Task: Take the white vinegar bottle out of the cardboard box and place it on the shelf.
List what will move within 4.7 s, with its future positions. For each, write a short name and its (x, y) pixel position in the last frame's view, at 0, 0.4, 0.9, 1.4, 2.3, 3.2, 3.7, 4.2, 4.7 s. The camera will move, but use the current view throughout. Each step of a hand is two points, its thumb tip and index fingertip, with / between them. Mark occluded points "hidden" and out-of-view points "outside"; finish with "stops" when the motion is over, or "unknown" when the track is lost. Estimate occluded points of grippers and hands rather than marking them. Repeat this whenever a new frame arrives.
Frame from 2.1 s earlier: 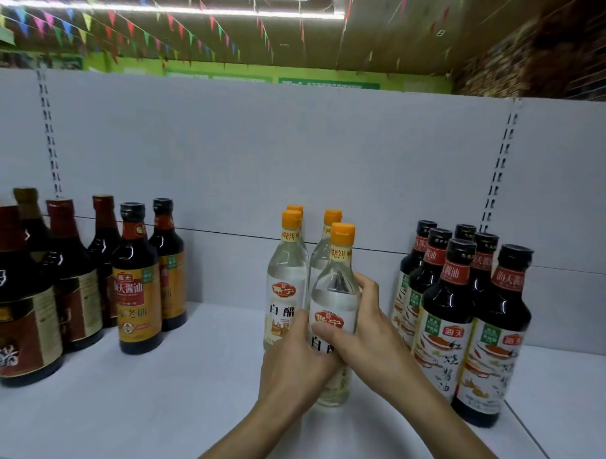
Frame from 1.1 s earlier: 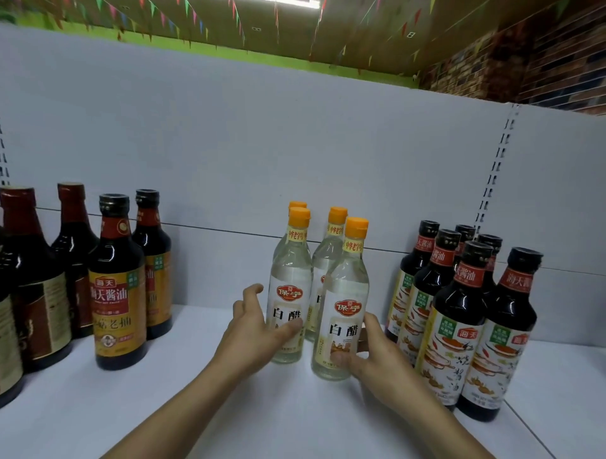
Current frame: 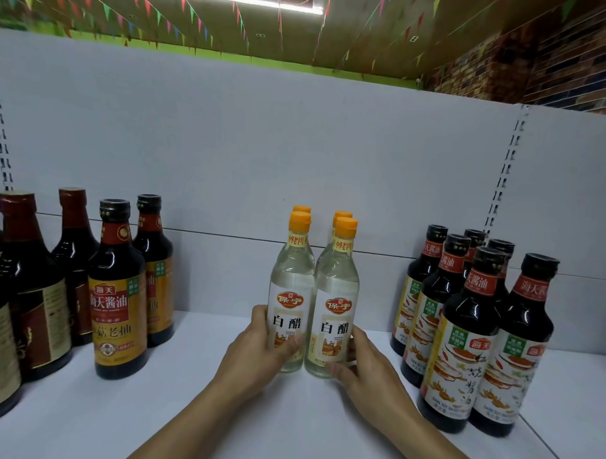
left hand: (303, 331)/(280, 312) (306, 336)/(282, 299) (283, 347)/(249, 295) outside/(38, 436) unknown
right hand: (326, 360)/(335, 323) (331, 348)/(348, 320) (298, 385)/(291, 353) outside unknown

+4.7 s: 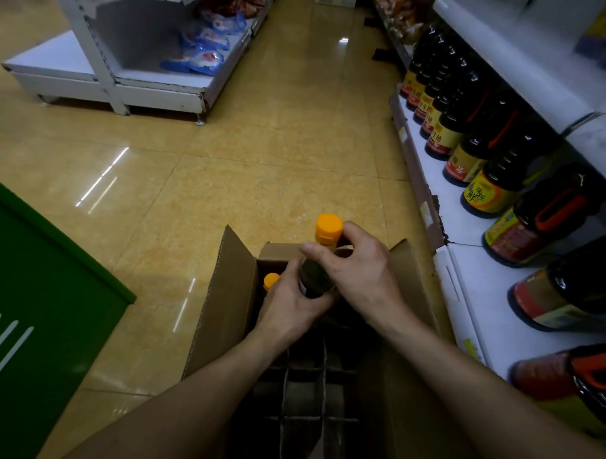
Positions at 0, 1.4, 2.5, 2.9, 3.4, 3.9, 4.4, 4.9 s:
white vinegar bottle with orange cap: (318, 270) (347, 214) hidden hidden hidden hidden hidden hidden
left hand: (341, 289)/(323, 253) (370, 252)/(326, 196) unknown
right hand: (304, 242)/(324, 248) (337, 197)/(343, 160) unknown

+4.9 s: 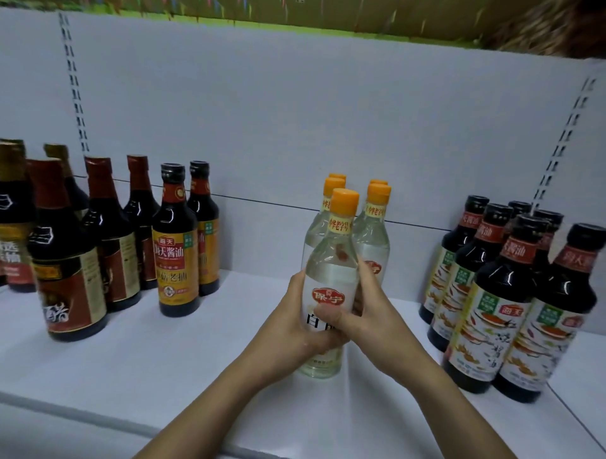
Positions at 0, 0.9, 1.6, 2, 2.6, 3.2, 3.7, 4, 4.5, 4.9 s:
white vinegar bottle with orange cap: (330, 286) (323, 272) (323, 271) (323, 271) (325, 272) (325, 272) hidden hidden hidden hidden
left hand: (352, 332)/(334, 272) (326, 331)/(315, 285) (329, 322)/(314, 270) (330, 322)/(303, 264) (312, 299)/(279, 248) (200, 333)/(166, 283) unknown
right hand: (313, 307)/(330, 255) (312, 316)/(321, 291) (313, 315)/(324, 296) (314, 314)/(329, 294) (334, 299)/(343, 291) (204, 331)/(194, 313) unknown

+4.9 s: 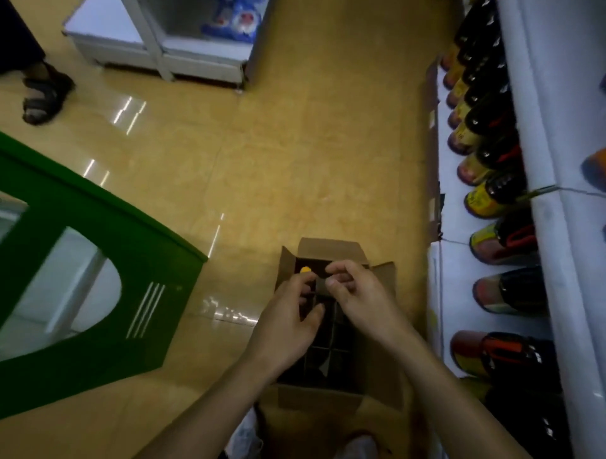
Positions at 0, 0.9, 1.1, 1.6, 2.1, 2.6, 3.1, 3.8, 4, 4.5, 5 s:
white vinegar bottle with orange cap: (306, 274) (306, 276) (306, 278) (315, 276) (317, 267) (320, 263) (330, 273) (395, 232) outside hidden hidden
left hand: (322, 302)/(317, 268) (305, 280)/(306, 253) (302, 282)/(305, 253) (304, 287)/(312, 256) (325, 291)/(314, 263) (333, 285)/(317, 262) (339, 300)/(334, 266) (415, 281)/(389, 226) outside/(593, 101) unknown
right hand: (328, 277)/(324, 266) (299, 279)/(301, 268) (299, 278)/(301, 270) (308, 268)/(308, 266) (321, 247)/(313, 239) (315, 246)/(310, 231) (327, 241)/(318, 243) (427, 147)/(393, 153) unknown

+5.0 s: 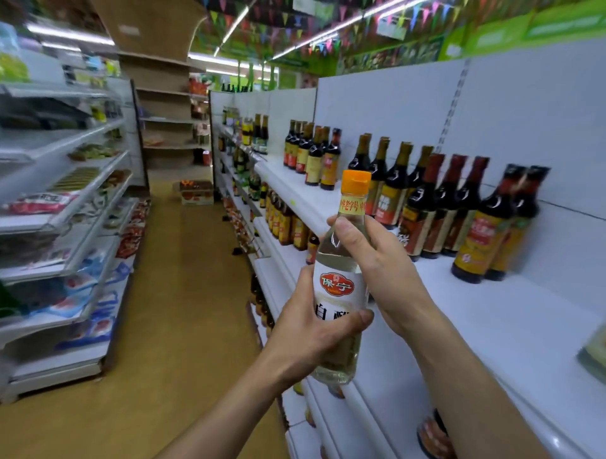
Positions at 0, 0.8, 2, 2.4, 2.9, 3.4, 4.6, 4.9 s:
white vinegar bottle with orange cap: (341, 279) outside outside outside outside outside stops
left hand: (369, 315)/(342, 275) outside outside outside outside outside (600, 261)/(605, 274) outside
right hand: (338, 219)/(328, 224) outside outside outside outside outside outside outside

